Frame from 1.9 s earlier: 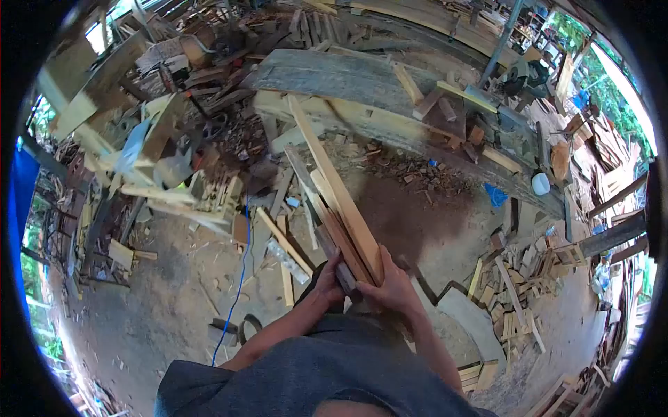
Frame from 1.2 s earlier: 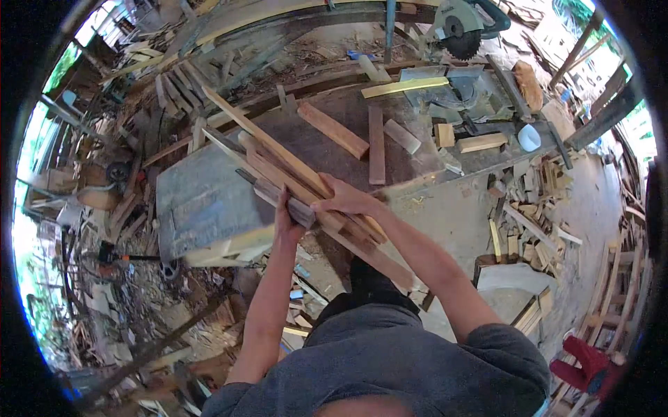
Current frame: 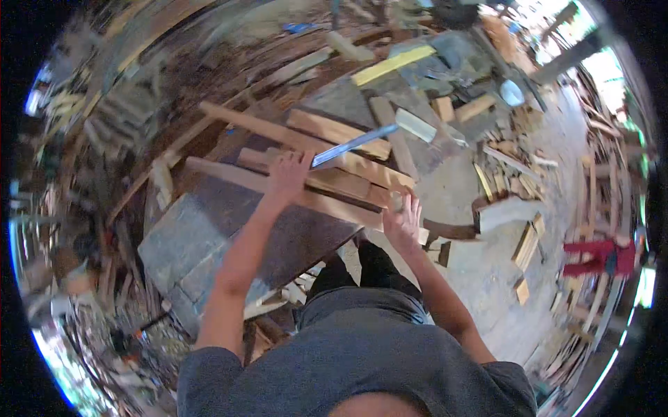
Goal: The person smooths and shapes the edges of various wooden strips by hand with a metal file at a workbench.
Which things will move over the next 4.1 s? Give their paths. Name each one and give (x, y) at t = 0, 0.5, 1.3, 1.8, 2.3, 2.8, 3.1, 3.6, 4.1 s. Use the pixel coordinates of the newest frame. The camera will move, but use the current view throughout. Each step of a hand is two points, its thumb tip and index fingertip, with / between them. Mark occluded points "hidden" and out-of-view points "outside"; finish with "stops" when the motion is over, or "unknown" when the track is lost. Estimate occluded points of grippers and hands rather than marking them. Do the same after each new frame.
left hand: (303, 172)/(306, 147) (318, 186)/(320, 145) (425, 337)/(405, 335) (471, 385)/(463, 387) outside outside outside outside outside
right hand: (389, 210)/(388, 192) (432, 281)/(438, 266) (449, 282)/(441, 279) (450, 388)/(448, 390) outside outside outside outside outside

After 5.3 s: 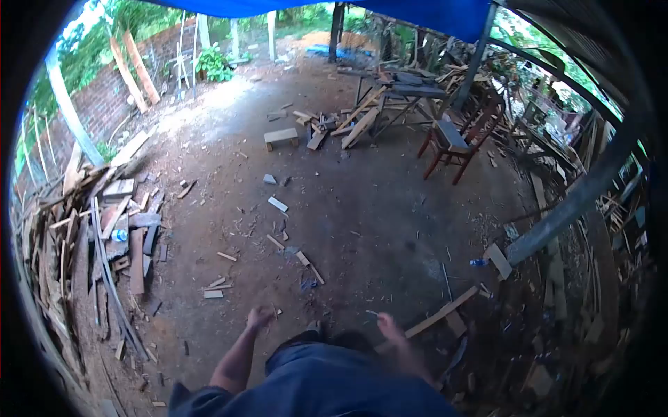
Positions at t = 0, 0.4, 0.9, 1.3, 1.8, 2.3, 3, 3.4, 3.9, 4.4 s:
left hand: (273, 313)/(268, 308) (336, 210)/(331, 204) (334, 164)/(328, 167) (362, 120)/(357, 121) (394, 97)/(390, 98) (391, 89)/(390, 91) (419, 82)/(417, 84) (426, 80)/(423, 82) (425, 83)/(417, 82) (426, 78)/(424, 78)
right hand: (377, 320)/(378, 315) (410, 315)/(410, 317) (409, 150)/(408, 150) (424, 179)/(424, 181) (436, 133)/(436, 136) (427, 95)/(426, 95) (442, 89)/(440, 86) (438, 89)/(439, 90) (432, 84)/(433, 83) (431, 86)/(428, 81)

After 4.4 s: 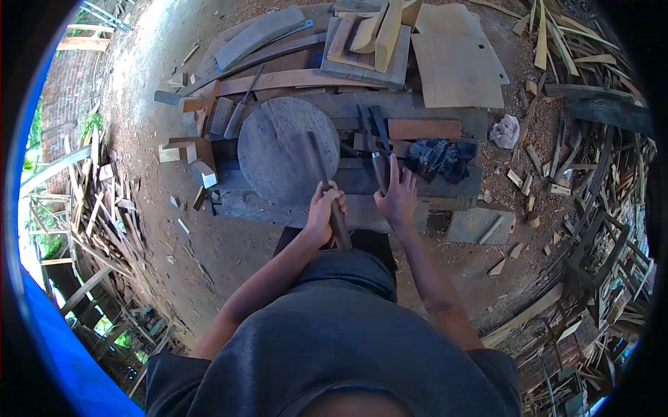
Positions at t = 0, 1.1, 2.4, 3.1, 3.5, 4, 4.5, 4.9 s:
wide wood-handled chisel: (327, 188) (321, 187) (335, 180) (312, 184) (296, 190) stops
flat metal plane blade: hidden (311, 176) (333, 176) (296, 181) (282, 185) (279, 191) (282, 183) (281, 184)
dark patterned rag: (441, 160) (441, 160) (318, 176) (338, 187) stops
orange sharpening stone: (424, 129) (424, 129) (355, 168) (317, 191) (305, 192) (301, 198) (304, 191) (302, 192)
pair of thin tan boards, one with a hole: (459, 66) (459, 66) (459, 66) (459, 67) (464, 59) (465, 60) (441, 161) (406, 152)
left hand: (341, 194)/(335, 186) (334, 180)/(333, 177) (349, 188)/(350, 175) (314, 189)/(327, 179) (301, 188)/(312, 181) (298, 196)/(308, 188) (301, 188)/(311, 181) (301, 190)/(309, 183)
right hand: (381, 191)/(394, 156) (390, 172)/(399, 157) (360, 199)/(374, 170) (465, 110)/(469, 109) (480, 87)/(485, 88) (488, 75)/(487, 74) (485, 170)/(480, 165) (449, 141)/(462, 136)

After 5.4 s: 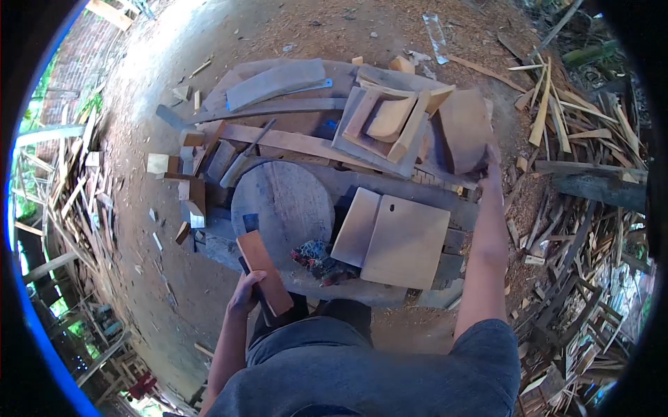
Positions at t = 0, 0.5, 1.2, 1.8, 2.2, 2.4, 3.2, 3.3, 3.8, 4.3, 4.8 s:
wide wood-handled chisel: (257, 271) (274, 267) (258, 247) (240, 224) (289, 239) (285, 242) (275, 254) (274, 255) (246, 235) (230, 211) (220, 203)
flat metal plane blade: (243, 265) (262, 261) hidden hidden (257, 271) (254, 269) (238, 267) (236, 266) (227, 265) (212, 237) (201, 229)
orange sharpening stone: (264, 273) (282, 273) (266, 271) (248, 269) (276, 284) (273, 285) (266, 295) (265, 295) (242, 270) (223, 241) (211, 233)
thick curved brown wooden slab: (464, 130) (457, 136) (318, 296) (204, 309) (205, 311) (201, 315) (200, 328) (199, 330) (176, 301) (156, 255) (144, 242)
stack of small shaped wood pieces: (384, 122) (384, 122) (384, 122) (384, 122) (385, 123) (385, 126) (272, 229) stops
curved grey wooden block: (276, 83) (276, 83) (276, 83) (276, 83) (276, 83) (276, 83) (276, 83) (276, 83) (276, 83) (264, 84) (275, 196)
left hand: (262, 271)/(271, 265) (279, 271)/(285, 262) (298, 271)/(306, 250) (253, 297)/(276, 274) (257, 303)/(287, 281) (259, 303)/(289, 283) (253, 312)/(286, 297) (253, 314)/(286, 299) (225, 292)/(260, 270) (207, 256)/(237, 240) (195, 247)/(229, 234)
right hand: (487, 146)/(481, 149) (483, 162)/(480, 165) (364, 336)/(375, 300) (286, 365)/(279, 326) (405, 119)/(420, 118) (403, 130)/(421, 125) (317, 214)/(321, 197) (335, 186)/(340, 172) (289, 115)/(290, 85) (277, 98)/(265, 67) (255, 206)/(292, 190)

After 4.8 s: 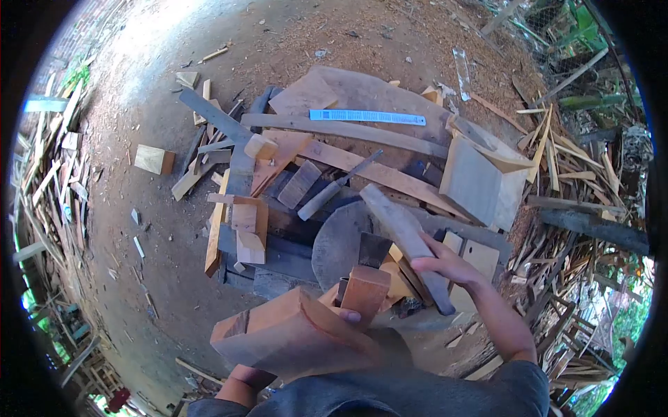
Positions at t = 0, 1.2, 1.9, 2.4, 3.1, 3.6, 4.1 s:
wide wood-handled chisel: (374, 259) (342, 264) hidden hidden hidden hidden hidden
flat metal plane blade: (341, 290) (315, 291) hidden hidden hidden hidden (295, 288)
orange sharpening stone: (363, 296) (335, 300) hidden hidden hidden hidden (317, 296)
thick curved brown wooden slab: (295, 336) (268, 332) hidden hidden hidden hidden (251, 332)
curved grey wooden block: (407, 245) (365, 290) hidden hidden hidden hidden (342, 279)
shiny steel ruler: (367, 117) (363, 109) (485, 151) (548, 186) (429, 122) (315, 90) hidden
curved pale wooden offcut: (501, 161) (501, 161) (497, 156) (510, 170) (509, 197) (494, 197) (494, 197)
angular pinkish wooden block: (303, 97) (303, 97) (303, 97) (303, 97) (303, 97) (303, 97) (345, 83)
left hand: (359, 318)/(377, 292) (320, 319)/(348, 296) unknown
right hand: (416, 263)/(416, 237) (376, 112)/(369, 103) (517, 148)/(522, 161) (533, 183)/(527, 184) (537, 181)/(541, 180) (314, 100)/(293, 69) (361, 102)/(374, 72)

